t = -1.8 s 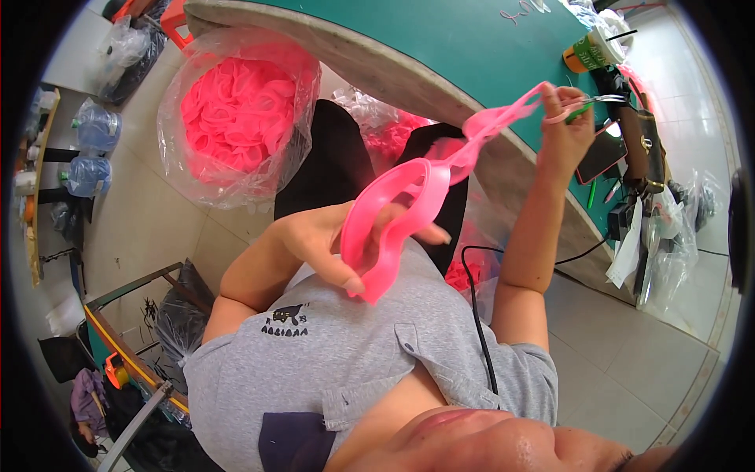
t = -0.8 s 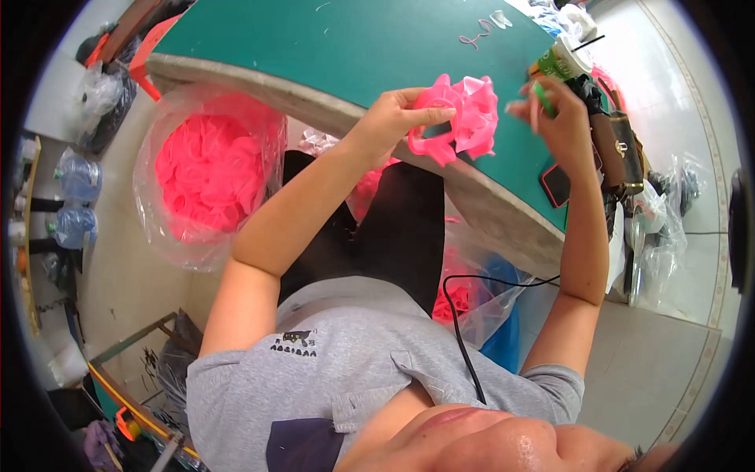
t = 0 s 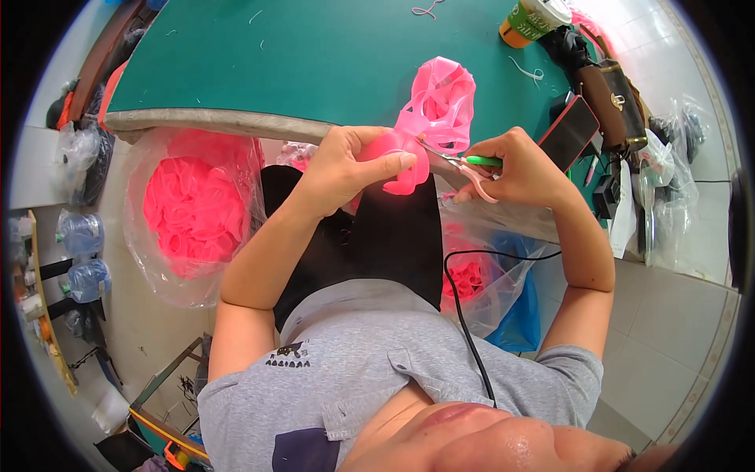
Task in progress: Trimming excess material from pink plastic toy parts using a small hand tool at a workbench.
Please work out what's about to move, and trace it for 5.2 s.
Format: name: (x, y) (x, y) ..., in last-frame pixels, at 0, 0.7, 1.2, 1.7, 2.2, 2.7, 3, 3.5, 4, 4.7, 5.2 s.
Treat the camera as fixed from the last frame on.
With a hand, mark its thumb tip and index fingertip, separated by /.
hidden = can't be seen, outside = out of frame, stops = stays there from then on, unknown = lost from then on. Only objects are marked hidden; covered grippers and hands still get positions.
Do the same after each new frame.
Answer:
pink plastic goggle-shaped part: (398, 159) (400, 169) (398, 165) (399, 171) (398, 173) (408, 176) (412, 180) (413, 184) (415, 178) (419, 192) (418, 195)
pink-handled scissors: (460, 166) (460, 168) (463, 168) (461, 172) (463, 178) (469, 180) (468, 177) (469, 181) (502, 137) (476, 186) (476, 188)
green-handled trimming tool: (480, 160) (480, 163) (482, 164) (480, 168) (485, 172) (483, 173) (481, 171) (485, 174) (519, 137) (500, 190) (500, 193)
left hand: (410, 159)/(412, 159) (417, 174)/(416, 167) (413, 167)/(409, 154) (417, 172)/(413, 160) (413, 181)/(409, 166) (425, 184)/(423, 158) (426, 190)/(427, 164) (427, 194)/(429, 167) (429, 192)/(431, 163) (434, 206)/(432, 177) (432, 211)/(431, 184)
right hand: (470, 183)/(478, 175) (468, 183)/(476, 172) (476, 181)/(470, 171) (468, 192)/(470, 176) (475, 188)/(475, 183) (482, 216)/(472, 206) (484, 213)/(469, 204) (483, 219)/(472, 204) (494, 161)/(506, 150) (501, 199)/(491, 181) (505, 202)/(488, 184)

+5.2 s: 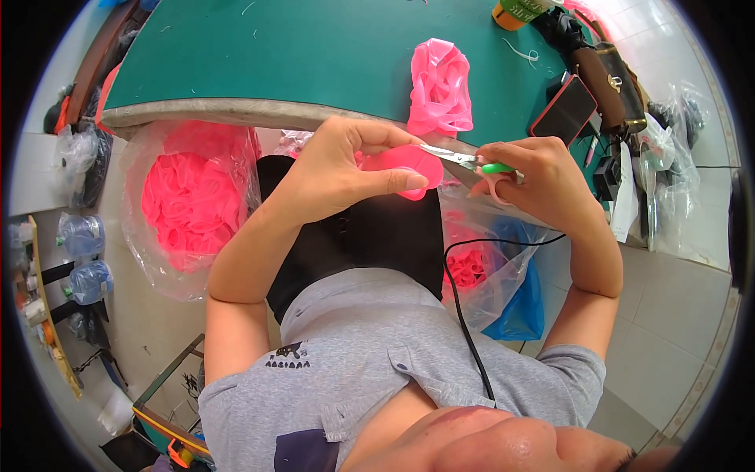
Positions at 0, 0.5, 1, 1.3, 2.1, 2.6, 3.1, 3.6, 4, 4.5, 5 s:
pink plastic goggle-shaped part: (409, 169) (410, 174) (412, 172) (417, 177) (416, 197) (417, 201) (416, 200) (417, 200) (415, 191) (422, 197) (421, 212)
pink-handled scissors: (471, 164) (478, 168) (504, 112) (505, 104) (468, 180) (469, 184) (468, 185) (477, 176) (511, 104) (472, 173) (471, 188)
green-handled trimming tool: (495, 169) (504, 174) (519, 120) (517, 104) (495, 190) (495, 193) (494, 195) (508, 188) (523, 105) (499, 174) (497, 188)
left hand: (424, 184)/(423, 158) (423, 191)/(427, 163) (422, 189)/(423, 158) (420, 183)/(423, 163) (412, 189)/(420, 177) (410, 194)/(420, 180) (410, 192)/(420, 180) (415, 195)/(426, 187) (408, 176)/(424, 169) (419, 196)/(432, 179) (419, 206)/(426, 195)
right hand: (501, 178)/(483, 159) (508, 182)/(488, 164) (512, 126)/(520, 129) (507, 108)/(514, 111) (502, 190)/(482, 166) (500, 196)/(483, 171) (505, 196)/(482, 172) (514, 183)/(493, 161) (519, 110)/(532, 123) (510, 181)/(485, 162) (509, 199)/(487, 176)

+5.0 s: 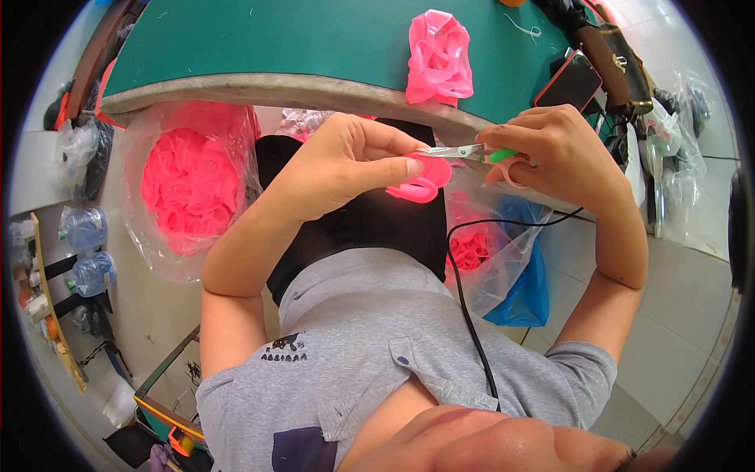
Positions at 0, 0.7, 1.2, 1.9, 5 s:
pink plastic goggle-shaped part: (421, 176) (419, 180) (413, 159) (434, 161) hidden
pink plastic goggle-shaped part: (439, 58) (439, 58) (439, 58) (439, 58) (408, 108)
pink-handled scissors: (474, 155) (476, 155) (513, 85) (511, 77) (509, 85)
green-handled trimming tool: (501, 155) (506, 161) (522, 77) (509, 84) hidden
left hand: (418, 168)/(427, 159) (418, 173)/(427, 169) (404, 132)/(416, 137) (416, 181)/(429, 133) (349, 143)/(382, 148)
right hand: (514, 167)/(490, 142) (522, 165)/(496, 142) (507, 90)/(533, 83) (491, 100)/(490, 99) (447, 100)/(426, 91)

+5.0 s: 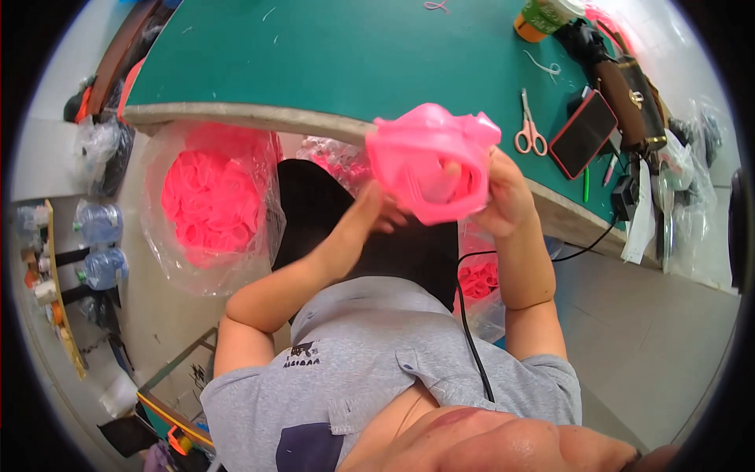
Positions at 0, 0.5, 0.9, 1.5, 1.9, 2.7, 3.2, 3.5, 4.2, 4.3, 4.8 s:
pink plastic goggle-shaped part: (432, 162) (350, 200) (361, 203) (212, 182) (223, 198) (320, 207) (334, 209) (305, 193) (325, 195) (329, 196) (336, 212)
green-handled trimming tool: hidden (478, 159) (390, 198) (610, 184) (431, 169) (437, 142) (419, 157) (379, 215) (419, 198) (426, 188) (408, 211)
left hand: (373, 188)/(404, 191) (326, 188)/(351, 173) (360, 215)/(369, 236) (167, 215)/(167, 193) (174, 219)/(183, 190) (277, 215)/(288, 188) (284, 215)/(303, 187) (258, 200)/(267, 171) (346, 242)/(313, 167) (343, 242)/(318, 170) (316, 216)/(322, 183)
right hand: (469, 151)/(450, 141) (450, 155)/(446, 146) (363, 195)/(380, 192) (620, 168)/(596, 155) (417, 172)/(416, 157) (421, 131)/(406, 139) (410, 154)/(397, 165) (343, 259)/(354, 218) (375, 185)/(369, 194) (389, 171)/(380, 181) (360, 204)/(361, 190)

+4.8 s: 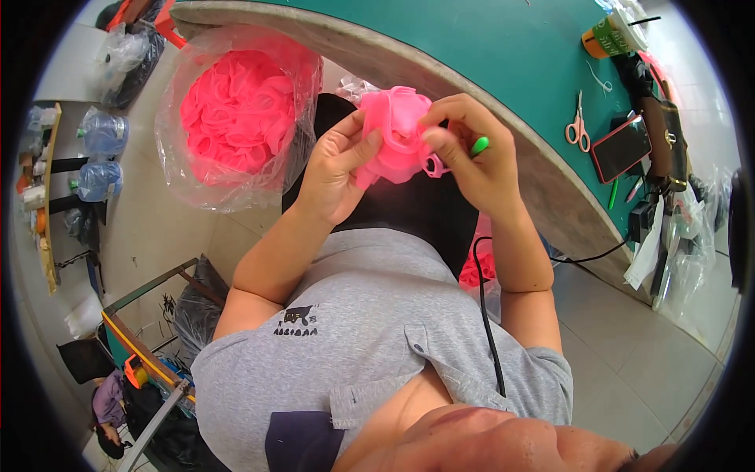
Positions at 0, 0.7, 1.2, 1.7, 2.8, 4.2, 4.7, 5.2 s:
pink plastic goggle-shaped part: (395, 133) (382, 131) (373, 130) (390, 142) (285, 117) (239, 105) (318, 114) (372, 140)
green-handled trimming tool: (479, 146) (461, 143) (428, 136) (443, 138) (610, 107) hidden (414, 97) (422, 122)
left hand: (376, 130)/(386, 103) (373, 131)/(386, 112) (359, 124)/(380, 104) (361, 120)/(391, 116) (243, 98)/(276, 78) (199, 98)/(214, 63) (260, 84)/(301, 71) (375, 136)/(360, 93)
right hand: (434, 125)/(434, 115) (404, 158)/(410, 153) (393, 146)/(405, 136) (399, 143)/(403, 132) (590, 90)/(578, 89) (675, 199)/(670, 204) (412, 97)/(405, 88) (399, 140)/(399, 123)

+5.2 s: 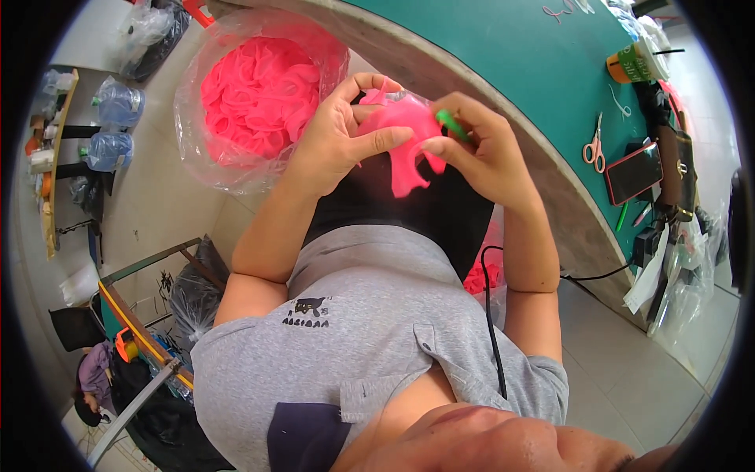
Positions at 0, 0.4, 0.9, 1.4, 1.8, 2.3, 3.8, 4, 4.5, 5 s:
pink plastic goggle-shaped part: (401, 137) (445, 123) (438, 132) (433, 144) (423, 146) (421, 152) (398, 136) (416, 128) (535, 161) (468, 122)
green-handled trimming tool: (452, 125) (497, 109) (524, 119) (548, 185) (502, 202) (501, 210) (491, 143) (538, 157) (615, 159) (561, 153)
left hand: (405, 133)/(392, 90) (358, 94)/(321, 71) (415, 126)/(426, 118) (410, 113)/(428, 111) (415, 131)/(423, 115) (414, 134)/(425, 120) (369, 81)/(408, 64) (408, 99)/(438, 81) (429, 225)/(453, 191) (417, 114)/(435, 99)
right hand: (428, 140)/(429, 123) (480, 103)/(468, 106) (509, 109)/(485, 119) (498, 154)/(508, 153) (458, 151)/(467, 141) (449, 163)/(458, 151) (461, 137)/(447, 114) (515, 121)/(508, 101) (579, 113)/(576, 111) (552, 114)/(541, 104)

